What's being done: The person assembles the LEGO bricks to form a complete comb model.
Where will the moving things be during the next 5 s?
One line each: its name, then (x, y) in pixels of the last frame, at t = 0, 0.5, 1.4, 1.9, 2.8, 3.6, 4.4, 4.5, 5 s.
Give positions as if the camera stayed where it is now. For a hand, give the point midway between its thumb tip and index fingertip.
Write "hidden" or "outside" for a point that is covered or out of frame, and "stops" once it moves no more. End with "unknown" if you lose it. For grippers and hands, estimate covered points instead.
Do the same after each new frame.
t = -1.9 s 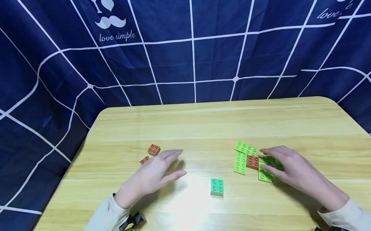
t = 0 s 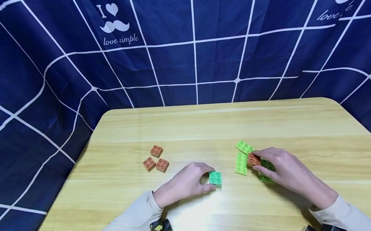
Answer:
brown square brick: (254, 160) (248, 160) (223, 167) (217, 169) stops
left hand: (221, 182) (221, 180) (222, 175) (222, 176) (219, 165) (219, 171) stops
right hand: (259, 160) (250, 160) (226, 169) (221, 171) (220, 171) (219, 172) (221, 172) (221, 172) (247, 162)

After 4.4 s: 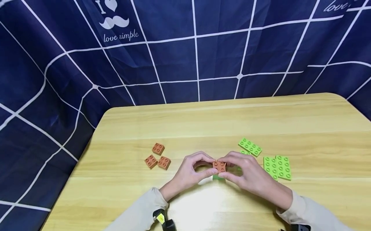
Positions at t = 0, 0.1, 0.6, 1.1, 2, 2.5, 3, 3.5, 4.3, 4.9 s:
lime green 2x4 plate: (250, 147) (250, 147) (250, 147) (250, 148) (255, 150) (254, 147) (250, 148) (245, 151) (233, 164) (228, 168)
right hand: (223, 170) (224, 170) (250, 159) (261, 150) (263, 149) (262, 147) (258, 150) (254, 151) (239, 164) (234, 167)

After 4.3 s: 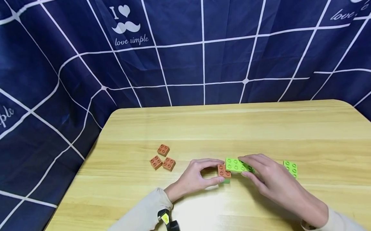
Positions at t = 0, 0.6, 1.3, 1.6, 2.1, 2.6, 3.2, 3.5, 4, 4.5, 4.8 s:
lime green 2x4 plate: (239, 166) (234, 170) (232, 170) (232, 169) (231, 168) (231, 168) (230, 167) stops
left hand: (230, 173) (230, 174) (230, 175) (230, 174) (228, 173) (229, 164) stops
right hand: (244, 167) (239, 170) (236, 170) (235, 169) (235, 169) (236, 169) (233, 167) stops

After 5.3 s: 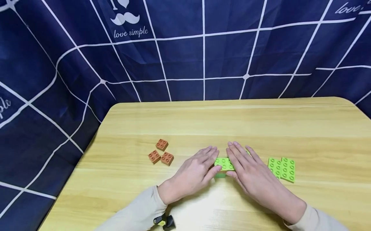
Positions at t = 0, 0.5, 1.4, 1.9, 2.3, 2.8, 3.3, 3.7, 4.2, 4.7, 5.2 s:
brown square brick: (154, 157) (155, 157) (155, 157) (155, 156) (161, 154) (176, 153) (187, 152) (193, 151) (202, 154) (216, 160) (223, 163)
left hand: (224, 160) (173, 154) (162, 156) (161, 155) (167, 153) (182, 153) (194, 153) (200, 153) (209, 156) (223, 163) (231, 165)

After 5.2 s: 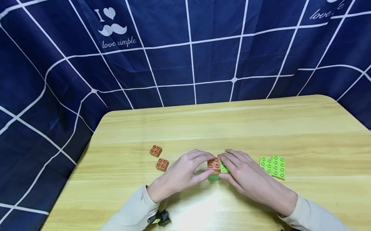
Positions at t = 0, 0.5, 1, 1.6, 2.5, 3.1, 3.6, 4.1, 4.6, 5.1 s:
lime green 2x4 plate: (266, 166) (266, 166) (266, 166) (266, 166) (266, 166) (266, 166) (266, 166) (263, 169) (266, 170) (258, 168)
right hand: (225, 166) (220, 163) (221, 164) (220, 164) (220, 163) (219, 164) (222, 163) (261, 167) (266, 170) (259, 172)

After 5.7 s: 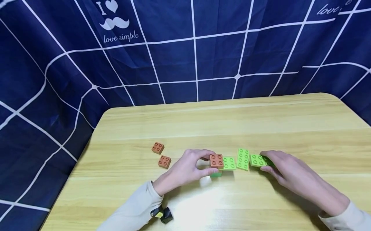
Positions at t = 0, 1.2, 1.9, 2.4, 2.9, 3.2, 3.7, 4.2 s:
lime green 2x4 plate: (262, 161) (227, 157) (222, 161) (223, 159) stops
right hand: (265, 161) (230, 156) (224, 161) (226, 160) (227, 156) (228, 159) stops

